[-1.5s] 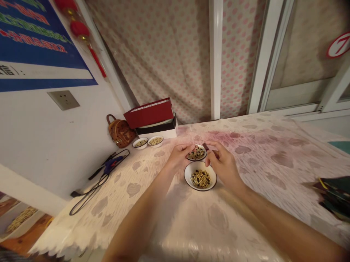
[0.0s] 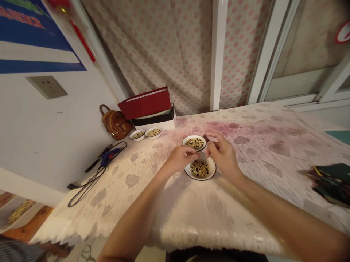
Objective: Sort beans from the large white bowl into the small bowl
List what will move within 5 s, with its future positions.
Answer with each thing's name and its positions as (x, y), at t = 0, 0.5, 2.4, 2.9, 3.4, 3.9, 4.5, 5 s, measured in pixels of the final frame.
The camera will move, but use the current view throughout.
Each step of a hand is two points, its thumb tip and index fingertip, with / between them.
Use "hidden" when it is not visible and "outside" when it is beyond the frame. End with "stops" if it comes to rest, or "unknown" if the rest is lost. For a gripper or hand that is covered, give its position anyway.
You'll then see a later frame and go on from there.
metal tweezers: (207, 140) (205, 141) (209, 134) (206, 135) (209, 135) (215, 151) (216, 142) (205, 132)
left hand: (199, 155)/(200, 158) (184, 148)/(186, 151) (184, 141)/(188, 141) (183, 141)/(185, 143) (186, 142)/(188, 141) (188, 159)/(189, 169) (186, 147)/(188, 152) (193, 145)/(193, 146)
right hand: (209, 142)/(205, 136) (207, 145)/(203, 139) (207, 135)/(207, 140) (206, 137)/(206, 140) (208, 138)/(208, 139) (213, 152)/(217, 157) (214, 143)/(217, 149) (204, 133)/(206, 138)

